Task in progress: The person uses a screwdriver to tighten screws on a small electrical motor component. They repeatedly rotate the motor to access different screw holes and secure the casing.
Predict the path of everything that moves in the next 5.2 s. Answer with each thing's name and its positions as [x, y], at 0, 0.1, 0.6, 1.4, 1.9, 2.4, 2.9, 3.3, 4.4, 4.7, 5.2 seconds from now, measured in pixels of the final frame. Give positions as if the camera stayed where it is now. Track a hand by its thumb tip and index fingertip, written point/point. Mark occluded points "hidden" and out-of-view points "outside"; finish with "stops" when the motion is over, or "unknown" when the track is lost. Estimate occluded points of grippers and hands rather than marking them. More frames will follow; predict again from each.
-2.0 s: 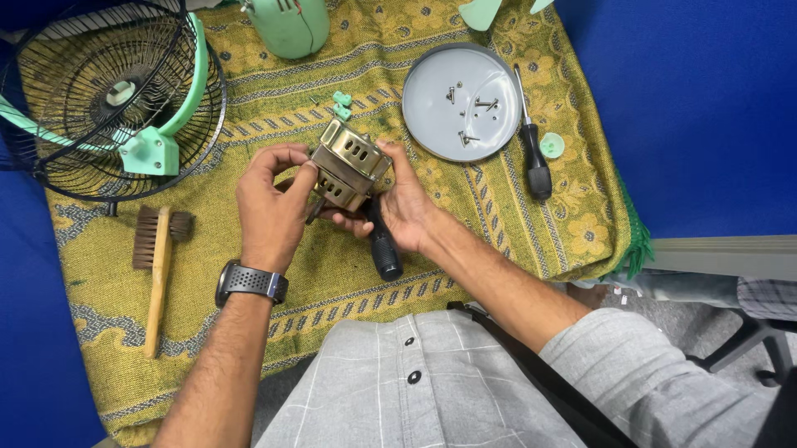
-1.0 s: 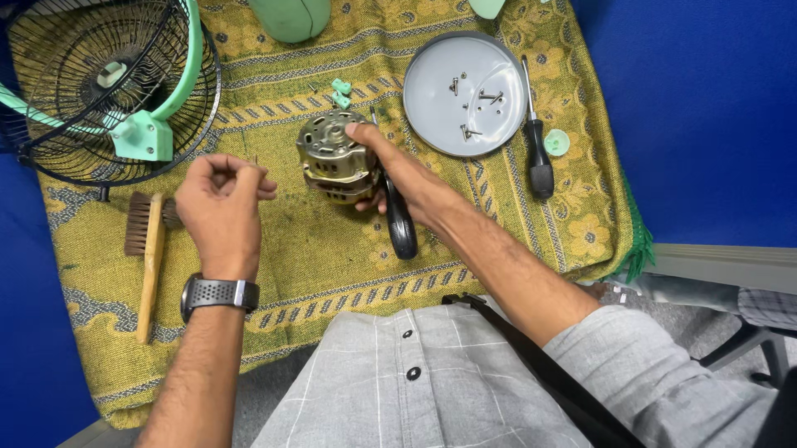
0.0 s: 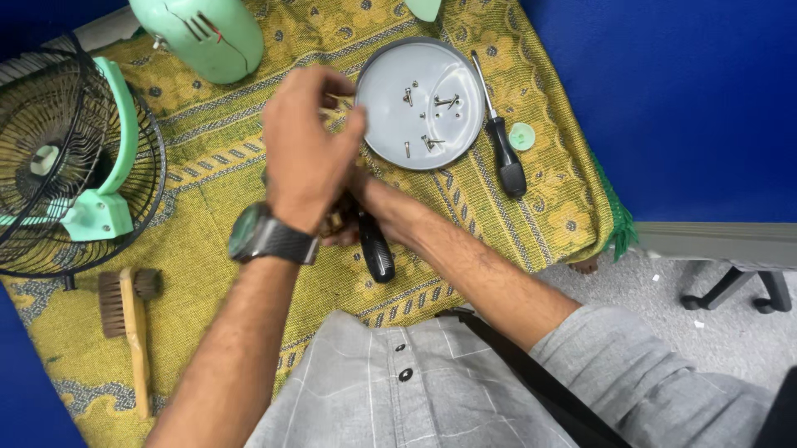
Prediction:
brass-colored metal fan motor: [334, 219] [322, 187] [324, 194] [285, 193] [283, 214] [283, 209] [279, 213] [282, 216] [286, 218] stops
black-handled screwdriver: [371, 236] [375, 231] [371, 228] [398, 224] [380, 213] [371, 217] [368, 219] [378, 215] [380, 234] [379, 211] [386, 194]
left hand: [354, 112]/[344, 95] [290, 137]/[273, 113] [323, 240]/[305, 156] [310, 211]/[242, 184] [309, 225]/[240, 199] [315, 224]/[250, 207] [313, 236]/[256, 210] [315, 242]/[272, 215] [320, 250]/[278, 216] [321, 248]/[288, 219] [294, 218]/[272, 219]
right hand: [333, 148]/[318, 196] [336, 145]/[327, 192] [329, 148]/[325, 211] [354, 223]/[354, 209] [348, 238]/[349, 222] [340, 227]/[356, 237] [340, 230]/[352, 240] [345, 230]/[354, 231] [344, 227]/[356, 238] [349, 241]/[354, 225] [360, 208]/[363, 201]

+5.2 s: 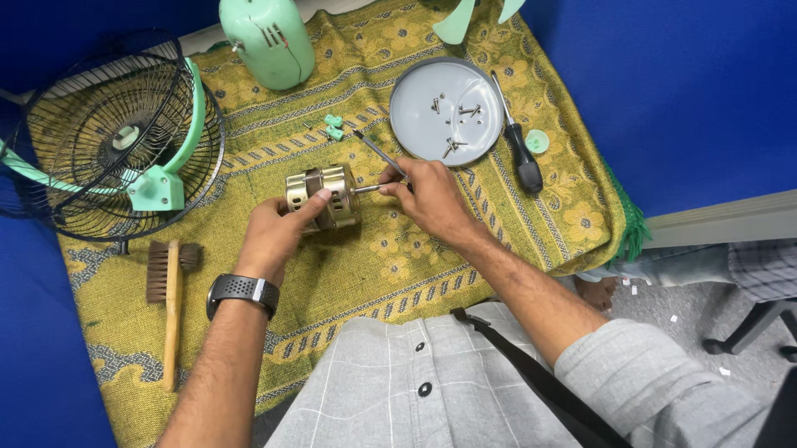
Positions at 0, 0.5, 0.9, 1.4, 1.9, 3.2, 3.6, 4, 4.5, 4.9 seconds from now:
left hand: [326, 196]/[304, 205] [324, 197]/[296, 201] [321, 193]/[293, 199] [318, 208]/[293, 200] [329, 229]/[290, 212] [318, 194]/[305, 216] [321, 194]/[301, 215] [327, 181]/[300, 193] [332, 181]/[319, 187] [335, 186]/[316, 203]

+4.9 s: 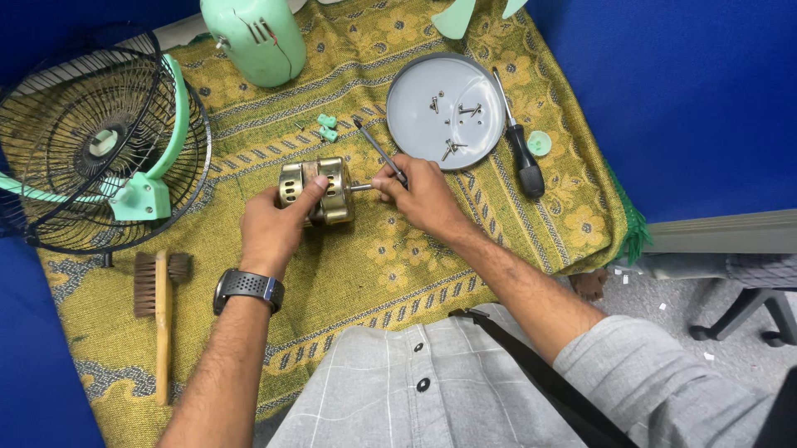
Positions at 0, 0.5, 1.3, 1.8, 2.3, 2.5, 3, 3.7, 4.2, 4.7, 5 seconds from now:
brass-colored metal fan motor: [316, 192] [318, 192] [321, 191] [319, 191] [318, 186] [320, 188] [318, 188] [320, 190] [338, 200] [331, 211] [324, 215]
black-handled screwdriver: [402, 178] [411, 167] [406, 164] [397, 172] [410, 174] [410, 176] [412, 180] [415, 181] [409, 189] [381, 196] [369, 203]
left hand: [322, 182]/[303, 199] [323, 185]/[293, 203] [323, 183]/[299, 202] [324, 188]/[293, 191] [321, 188]/[285, 190] [324, 191]/[281, 193] [322, 193]/[283, 194] [325, 194]/[290, 194] [358, 226]/[286, 189] [367, 242]/[298, 202] [354, 232]/[300, 206]
right hand: [376, 182]/[382, 186] [381, 180]/[378, 174] [378, 170]/[384, 170] [378, 183]/[388, 187] [384, 185]/[387, 182] [384, 183]/[389, 185] [381, 191]/[385, 184] [386, 195]/[388, 188] [386, 199]/[387, 195] [339, 202]/[354, 189] [333, 213]/[349, 203]

